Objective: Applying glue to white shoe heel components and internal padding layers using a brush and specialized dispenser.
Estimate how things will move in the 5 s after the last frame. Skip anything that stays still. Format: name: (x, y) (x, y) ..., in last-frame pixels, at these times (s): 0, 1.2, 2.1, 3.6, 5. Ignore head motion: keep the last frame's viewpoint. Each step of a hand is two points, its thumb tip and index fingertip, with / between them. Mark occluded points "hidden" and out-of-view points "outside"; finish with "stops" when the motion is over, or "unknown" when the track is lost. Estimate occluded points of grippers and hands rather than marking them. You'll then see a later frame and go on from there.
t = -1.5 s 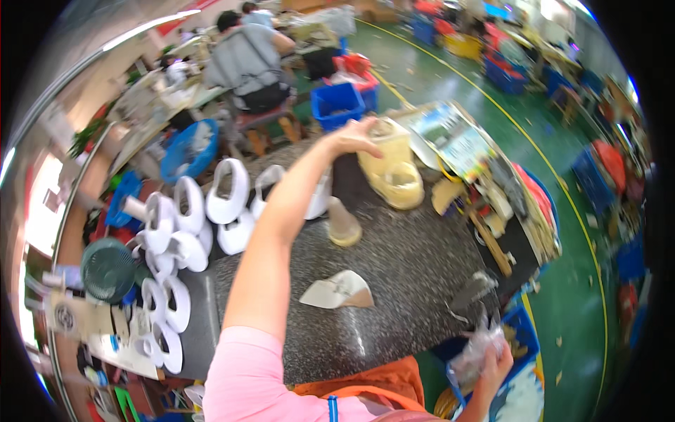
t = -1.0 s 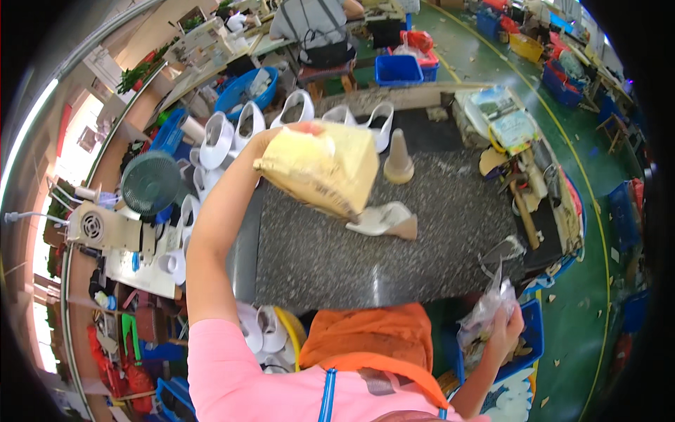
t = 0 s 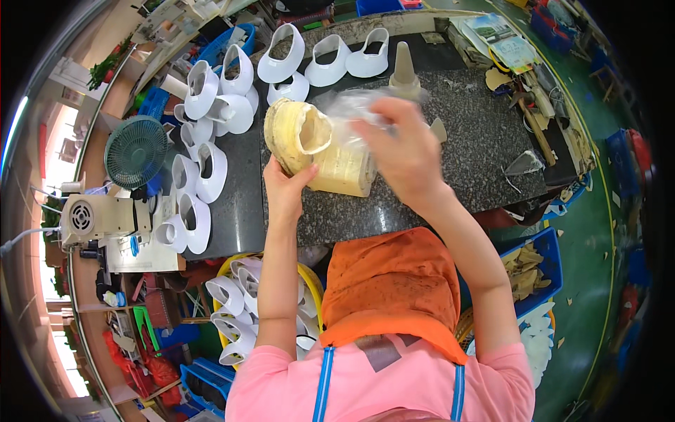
yellow plastic glue dispenser: (320, 150) (313, 168) (306, 179) (315, 174) (308, 157)
clear crumpled plastic film: (353, 116) (328, 164) (317, 192) (323, 174) (364, 157)
left hand: (316, 165)/(298, 140) (322, 195)/(299, 175) (327, 206)/(304, 186) (330, 205)/(308, 185) (302, 179)/(276, 156)
right hand: (374, 138)/(365, 123) (347, 205)/(323, 181) (333, 204)/(323, 197) (318, 212)/(319, 203) (426, 175)/(433, 151)

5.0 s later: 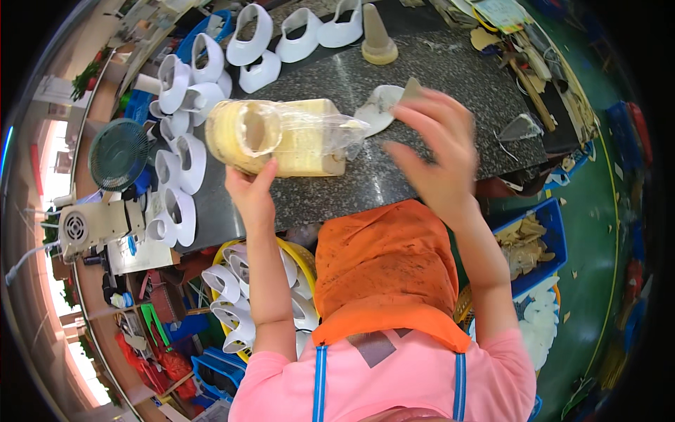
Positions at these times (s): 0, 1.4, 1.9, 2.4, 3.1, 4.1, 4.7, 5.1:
yellow plastic glue dispenser: (277, 137) (277, 142) (277, 141) (286, 194) (307, 176) (294, 165) (289, 159) (281, 154)
clear crumpled plastic film: (329, 131) (511, 256) stops
left hand: (271, 161)/(243, 141) (275, 169)/(244, 140) (219, 107)/(229, 89) (266, 244)/(244, 209) (277, 238)/(252, 199) (234, 185)/(231, 158) (227, 171)/(229, 149) (214, 159)/(219, 137)
right hand: (401, 144)/(404, 116) (522, 247)/(524, 241) (526, 234)/(526, 233) (313, 230)/(305, 229) (312, 215)/(309, 212) (294, 181)/(297, 180) (295, 163)/(293, 173) (280, 166)/(274, 167)

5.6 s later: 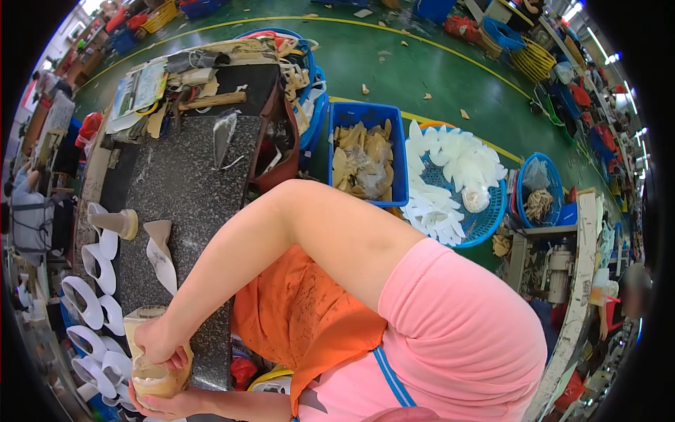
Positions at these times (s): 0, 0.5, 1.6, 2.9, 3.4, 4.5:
right hand: (165, 358)/(169, 365) (167, 356)/(172, 360) (167, 347)/(160, 348) (152, 347)/(150, 341) (162, 351)/(154, 345) (155, 356)/(155, 351)

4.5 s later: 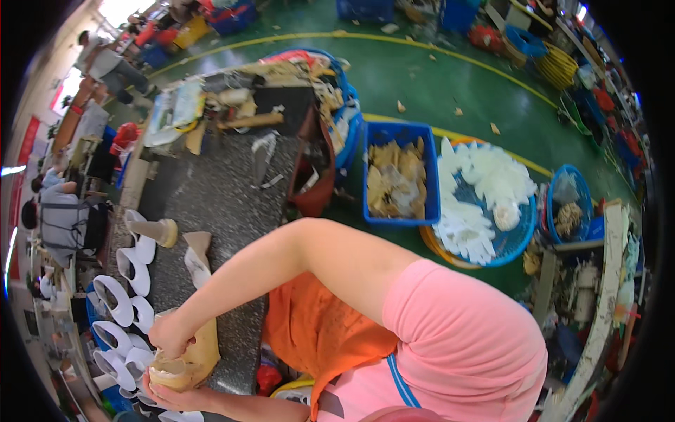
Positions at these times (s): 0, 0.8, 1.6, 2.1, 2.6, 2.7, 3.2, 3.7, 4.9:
yellow plastic glue dispenser: (187, 356) (187, 351) (184, 359) (187, 359) (187, 358) (187, 358) (183, 354) (185, 357) (175, 364)
left hand: (150, 389)/(142, 378) (152, 386)/(145, 375) (170, 396)/(157, 384) (171, 396)/(158, 383) unknown
right hand: (181, 357)/(182, 352) (185, 349)/(173, 348) (207, 366)/(204, 364) (204, 358)/(209, 359) (199, 359)/(193, 358) (198, 358)/(191, 358) (193, 356)/(194, 357) (179, 344)/(185, 344) (165, 345)/(166, 342)

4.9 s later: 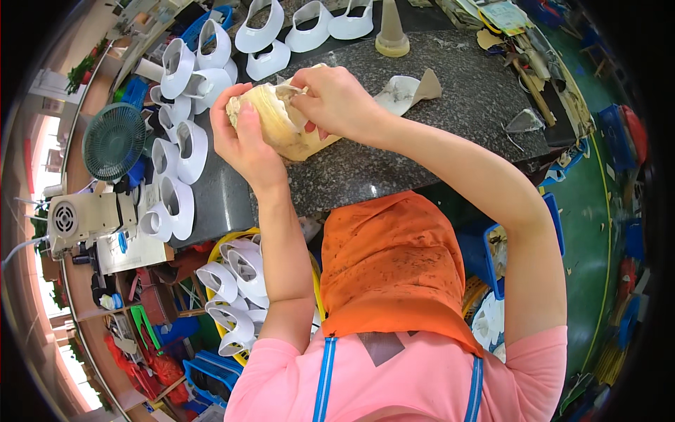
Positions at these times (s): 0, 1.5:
left hand: (245, 105)/(245, 87) (227, 99)/(229, 87)

